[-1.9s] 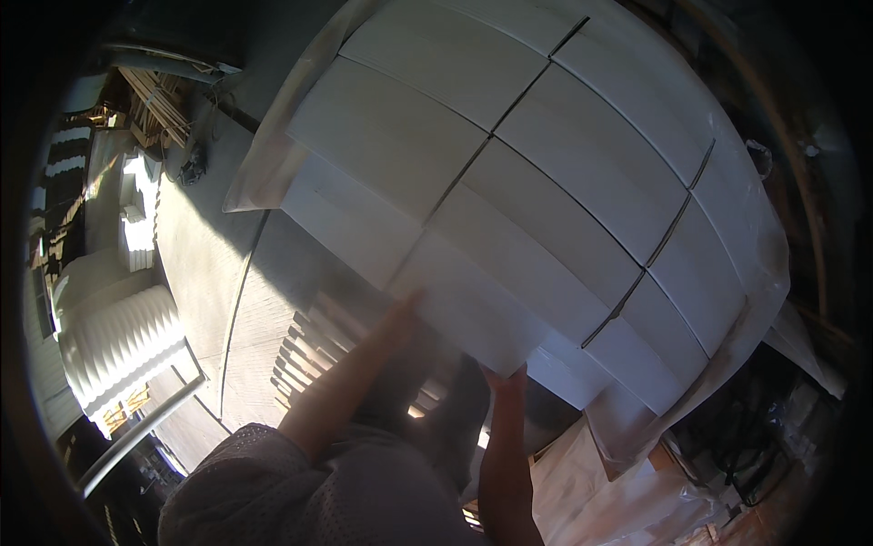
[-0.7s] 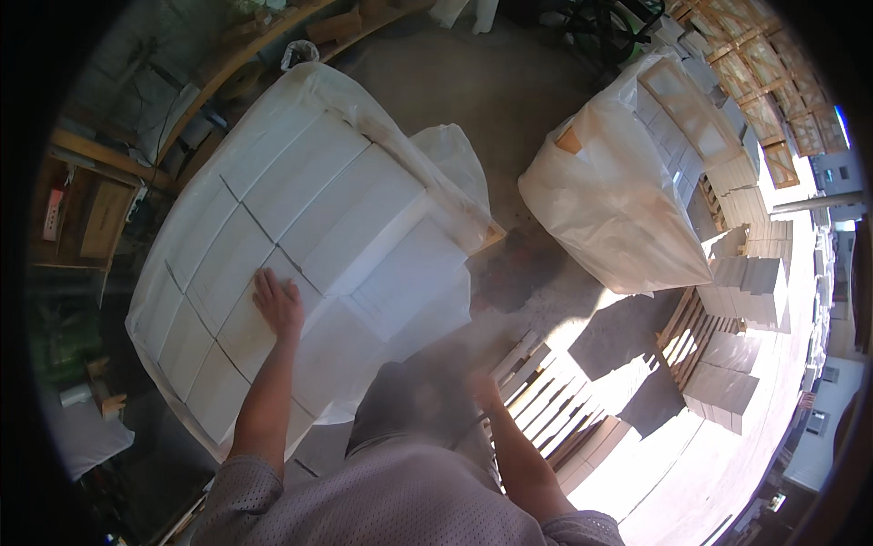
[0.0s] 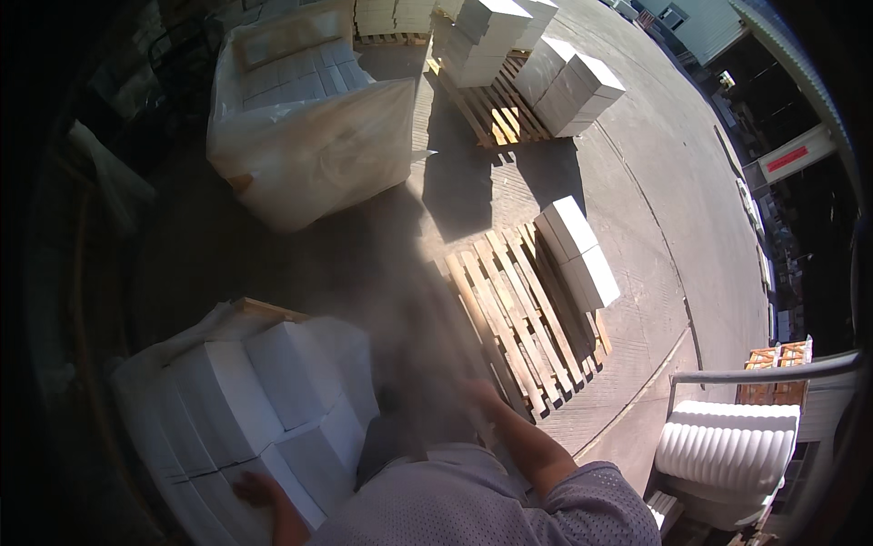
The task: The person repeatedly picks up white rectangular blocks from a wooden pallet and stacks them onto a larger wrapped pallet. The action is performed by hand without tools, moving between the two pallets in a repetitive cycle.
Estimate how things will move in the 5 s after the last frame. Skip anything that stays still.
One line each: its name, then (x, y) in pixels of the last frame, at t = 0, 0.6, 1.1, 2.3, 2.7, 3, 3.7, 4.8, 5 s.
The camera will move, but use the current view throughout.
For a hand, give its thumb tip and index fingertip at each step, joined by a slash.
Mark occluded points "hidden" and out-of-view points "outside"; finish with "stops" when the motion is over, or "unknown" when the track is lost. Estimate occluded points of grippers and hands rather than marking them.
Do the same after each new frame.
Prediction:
left hand: (243, 473)/(232, 484) (245, 417)/(232, 425) (386, 400)/(375, 405) (511, 329)/(500, 329) (515, 316)/(506, 321) (543, 320)/(531, 326) (567, 278)/(563, 290) (559, 267)/(553, 278) (561, 271)/(556, 284)
right hand: (462, 393)/(462, 393) (496, 438)/(494, 442) (519, 451)/(517, 449) (590, 427)/(582, 430) (614, 404)/(606, 408) (637, 352)/(629, 356) (616, 300)/(610, 305) (607, 308)/(599, 305) (610, 309)/(601, 308)

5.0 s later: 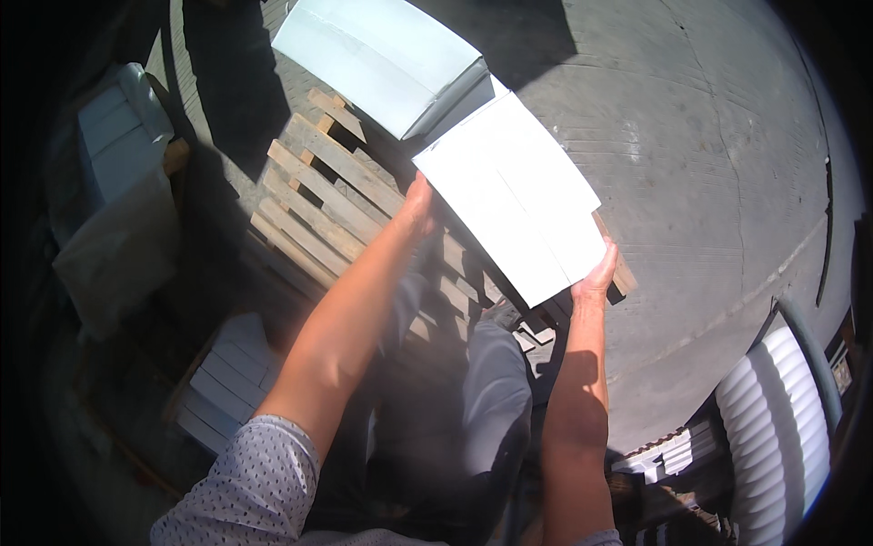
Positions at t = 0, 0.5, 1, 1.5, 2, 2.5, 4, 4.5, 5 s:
white rectangular block: (511, 198) (514, 204) (467, 359) (352, 523) outside (237, 516) (210, 431) (208, 394) (210, 399)
left hand: (430, 158)/(450, 173) (444, 153)/(454, 154) (378, 301)/(392, 303) (294, 459)/(302, 455) (320, 517)/(323, 504) (271, 509)/(269, 494) (225, 439)/(235, 446) (239, 391)/(241, 385) (244, 405)/(239, 398)
right hand: (609, 238)/(590, 224) (616, 236)/(597, 219) (589, 367)/(569, 354) outside/(526, 528) outside/(360, 543) (190, 499)/(193, 493) (192, 412)/(195, 406) (196, 402)/(195, 390) (193, 401)/(193, 389)

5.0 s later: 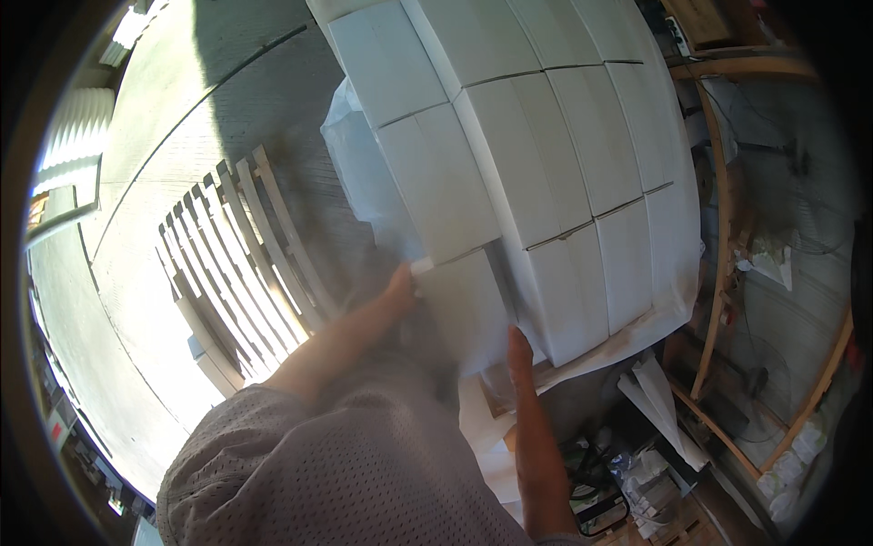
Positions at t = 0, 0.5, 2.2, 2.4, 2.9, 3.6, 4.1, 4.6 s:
white rectangular block: (464, 311) (456, 307) (476, 293) stops
left hand: (410, 265)/(427, 269) (409, 296)/(420, 290) (409, 255)/(397, 251) (437, 258)/(431, 248) (522, 264)/(567, 267) (540, 238)/(579, 250) (435, 278)/(463, 279) (384, 307)/(398, 300)
right hand: (508, 333)/(508, 331) (430, 377)/(430, 374) (427, 371)/(424, 362) (412, 384)/(415, 375) (342, 387)/(340, 377) (258, 282)/(261, 284) (228, 234)/(227, 228) (224, 191)/(232, 185)

